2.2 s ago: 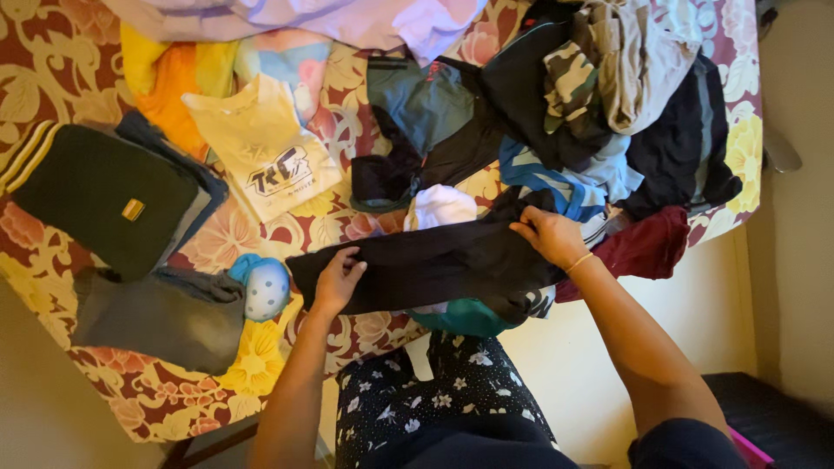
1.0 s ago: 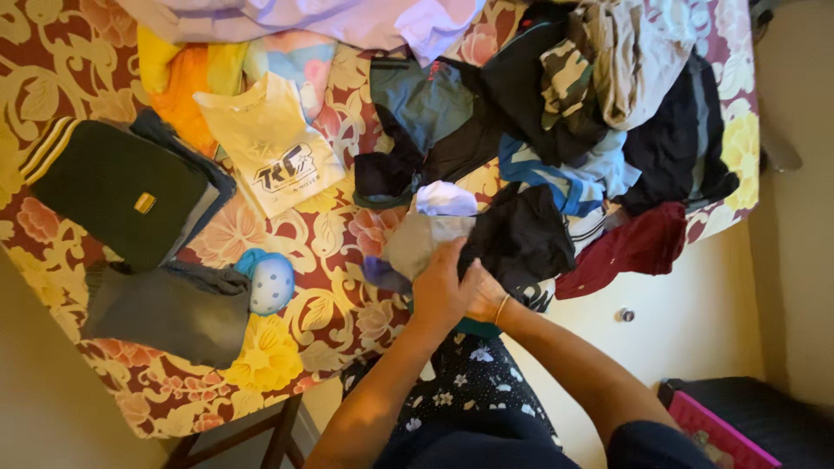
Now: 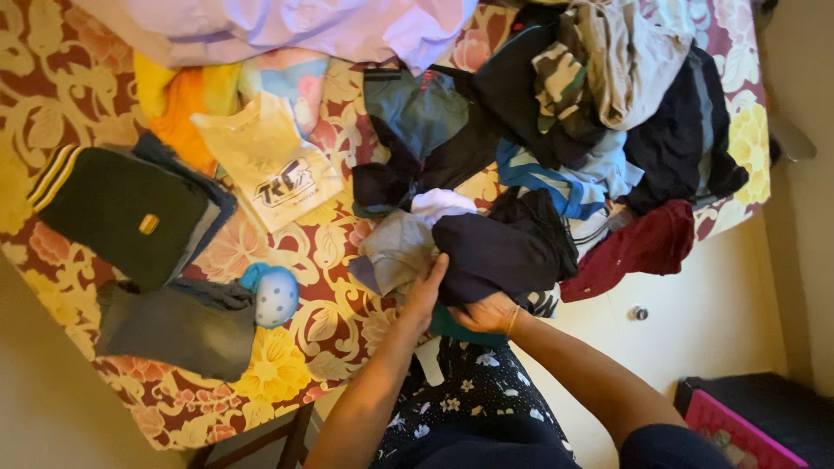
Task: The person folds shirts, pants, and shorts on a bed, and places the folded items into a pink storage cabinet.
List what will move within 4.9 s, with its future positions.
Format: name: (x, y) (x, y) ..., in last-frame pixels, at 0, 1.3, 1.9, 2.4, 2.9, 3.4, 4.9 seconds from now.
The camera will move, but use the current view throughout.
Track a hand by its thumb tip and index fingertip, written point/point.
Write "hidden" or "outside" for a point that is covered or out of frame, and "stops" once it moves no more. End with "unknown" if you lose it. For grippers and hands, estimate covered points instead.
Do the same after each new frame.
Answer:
black pants: (502, 254) (308, 183) (268, 120) (261, 107) (257, 111) (270, 135) outside
stack of folded clothes topped by green shorts: (124, 212) (124, 212) (124, 212) (124, 212) (124, 212) (146, 190) (519, 315)
folded white printed T-shirt: (268, 163) (268, 163) (251, 154) (237, 147) hidden hidden outside
left hand: (440, 256)/(440, 250) (284, 189)/(282, 174) (275, 157)/(241, 149) (275, 139)/(270, 129) (274, 159)/(249, 159) (123, 211)/(125, 214) (450, 364)/(484, 323)
right hand: (455, 312)/(443, 286) (347, 187)/(324, 159) (314, 144)/(331, 127) (321, 147)/(314, 138) (299, 142)/(305, 135) (303, 134)/(291, 140) outside

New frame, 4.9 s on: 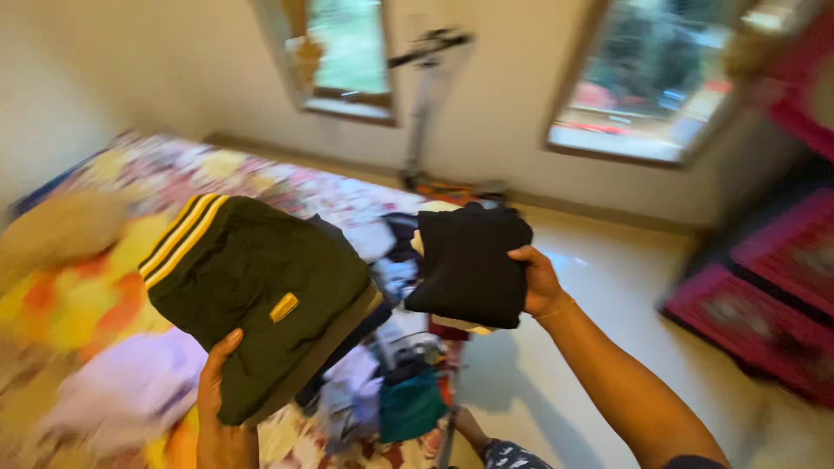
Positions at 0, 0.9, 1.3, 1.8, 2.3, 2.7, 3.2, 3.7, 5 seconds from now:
black pants: (472, 264) outside outside outside outside outside outside outside outside
stack of folded clothes topped by green shorts: (267, 300) (627, 226) (733, 189) outside outside outside (829, 54) outside outside
folded white printed T-shirt: (453, 322) (829, 406) outside outside hidden hidden hidden hidden outside
left hand: (233, 339)/(259, 320) (575, 231)/(581, 222) (665, 195)/(667, 189) (755, 122)/(753, 129) outside (817, 36)/(827, 46) (769, 57)/(777, 67) (811, 71)/(805, 91) outside
right hand: (511, 253)/(481, 243) outside outside outside outside outside outside outside outside

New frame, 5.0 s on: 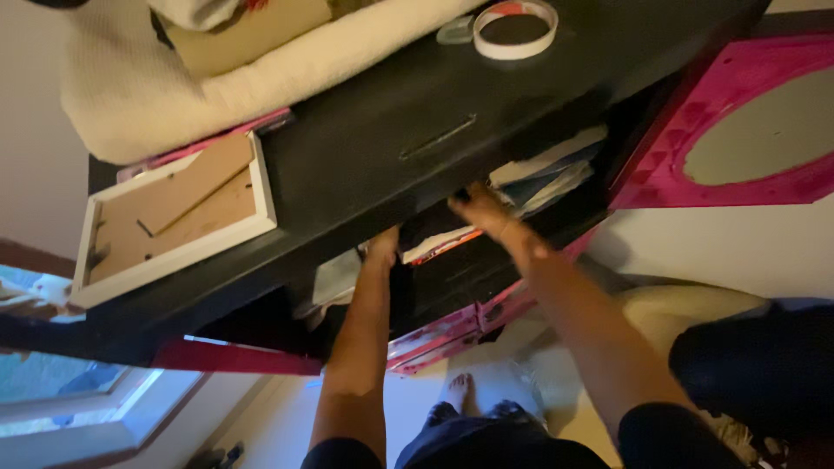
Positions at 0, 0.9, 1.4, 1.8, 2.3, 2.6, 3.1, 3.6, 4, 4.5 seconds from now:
black pants: (430, 227) (436, 242) (442, 236) (417, 245) (423, 244) (423, 244) hidden hidden hidden hidden
folded white printed T-shirt: (437, 242) (443, 261) (444, 258) (424, 263) (442, 290) (442, 290) hidden hidden hidden hidden
left hand: (398, 211)/(383, 202) (425, 259)/(416, 238) (415, 259)/(415, 254) (406, 279)/(403, 267) (391, 345)/(388, 331) (383, 441)/(372, 423) outside unknown
right hand: (447, 199)/(463, 168) (470, 243)/(456, 224) (478, 242)/(468, 229) (458, 259)/(445, 232) (414, 334)/(399, 318) (408, 407)/(390, 397) outside outside unknown

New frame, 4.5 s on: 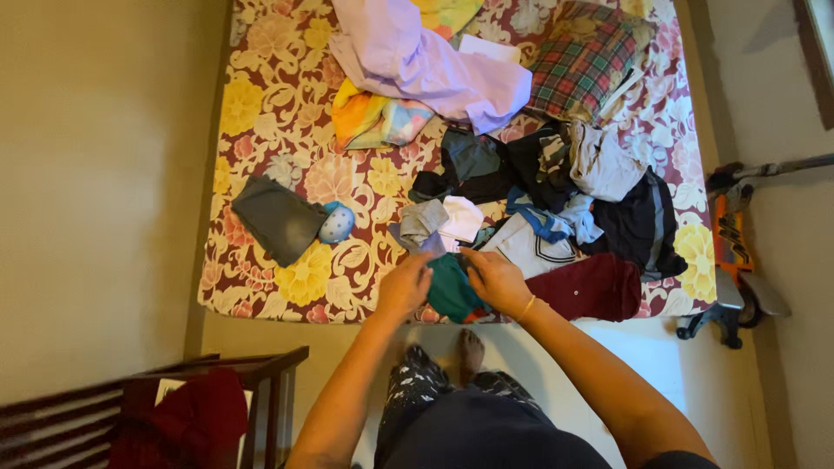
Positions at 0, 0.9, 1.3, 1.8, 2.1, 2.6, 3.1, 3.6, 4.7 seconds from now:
grey and purple garment: (421, 225) (419, 214) (416, 214) (416, 219) (432, 161) (440, 87) (438, 67) (476, 141) (459, 188)
left hand: (429, 271)/(429, 254) (392, 198)/(392, 187) (420, 222)/(411, 194) (412, 191)/(413, 180) (417, 138)/(425, 130) (426, 61)/(436, 50) (413, 33)/(422, 29) (361, 131)/(365, 119) (399, 186)/(393, 166)
right hand: (471, 271)/(464, 250) (447, 192)/(445, 178) (442, 176)/(439, 166) (454, 179)/(456, 163) (464, 161)/(473, 153) (463, 165)/(480, 150) (447, 187)/(440, 191) (543, 111)/(543, 112) (530, 180)/(549, 167)

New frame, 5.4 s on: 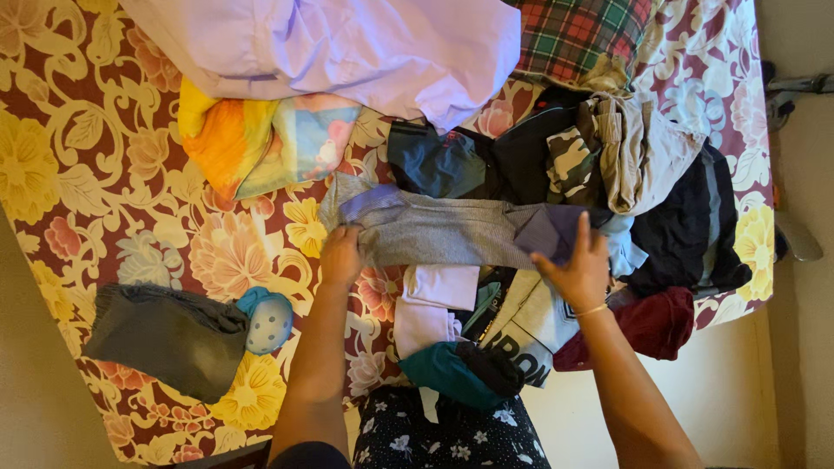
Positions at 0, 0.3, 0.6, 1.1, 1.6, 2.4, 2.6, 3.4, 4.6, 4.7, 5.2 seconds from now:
grey and purple garment: (456, 231) (463, 233) (473, 243) (461, 239) (403, 239) (369, 235) (349, 272) (231, 227) hidden hidden hidden
black Messi jersey: (440, 162) (440, 162) (440, 162) (440, 162) (440, 162) (440, 162) (440, 162) (441, 190) (455, 284) (443, 302) (356, 400)
left hand: (363, 246)/(359, 225) (351, 256)/(351, 244) (369, 249)/(364, 232) (440, 260)/(427, 233) (459, 250)/(455, 237) (360, 244)/(374, 238) (351, 250)/(356, 237) (211, 280)/(196, 280) (466, 336)/(459, 302) (432, 383)/(422, 336) outside
right hand: (543, 258)/(592, 217) (578, 238)/(595, 219) (603, 255)/(598, 252) (569, 250)/(594, 230) (522, 247)/(504, 238) (419, 256)/(422, 246) (382, 321)/(378, 311) (484, 214)/(501, 216) (493, 278)/(496, 236) (501, 306)/(519, 278) (492, 467)/(524, 390)

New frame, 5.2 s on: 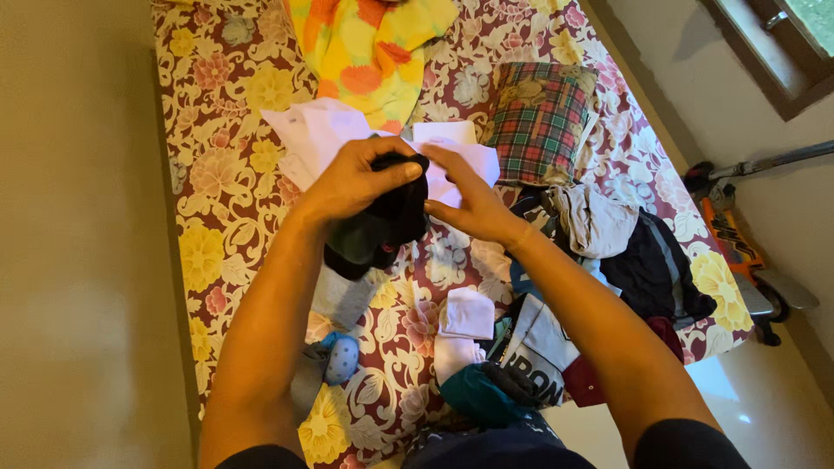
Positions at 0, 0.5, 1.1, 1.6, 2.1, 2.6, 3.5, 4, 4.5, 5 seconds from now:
black Messi jersey: (380, 215) (420, 212) (442, 161) (454, 162) (466, 165) (466, 154) (478, 176) (448, 246) (446, 310) (450, 310)
left hand: (412, 170)/(412, 164) (345, 159)/(341, 155) (305, 165)/(302, 144) (270, 146)/(289, 121) (292, 155)/(306, 136) (280, 144)/(283, 129) (327, 129)/(327, 117) (335, 298)/(344, 287) (372, 398)/(372, 398) (385, 297)/(357, 293)
right hand: (429, 208)/(429, 158) (476, 167)/(467, 165) (565, 121)/(561, 89) (639, 66)/(628, 71) (636, 61)/(629, 47) (657, 62)/(640, 68) (621, 97)/(624, 86) (587, 289)/(573, 275) (518, 386)/(521, 376) (505, 276)/(520, 265)

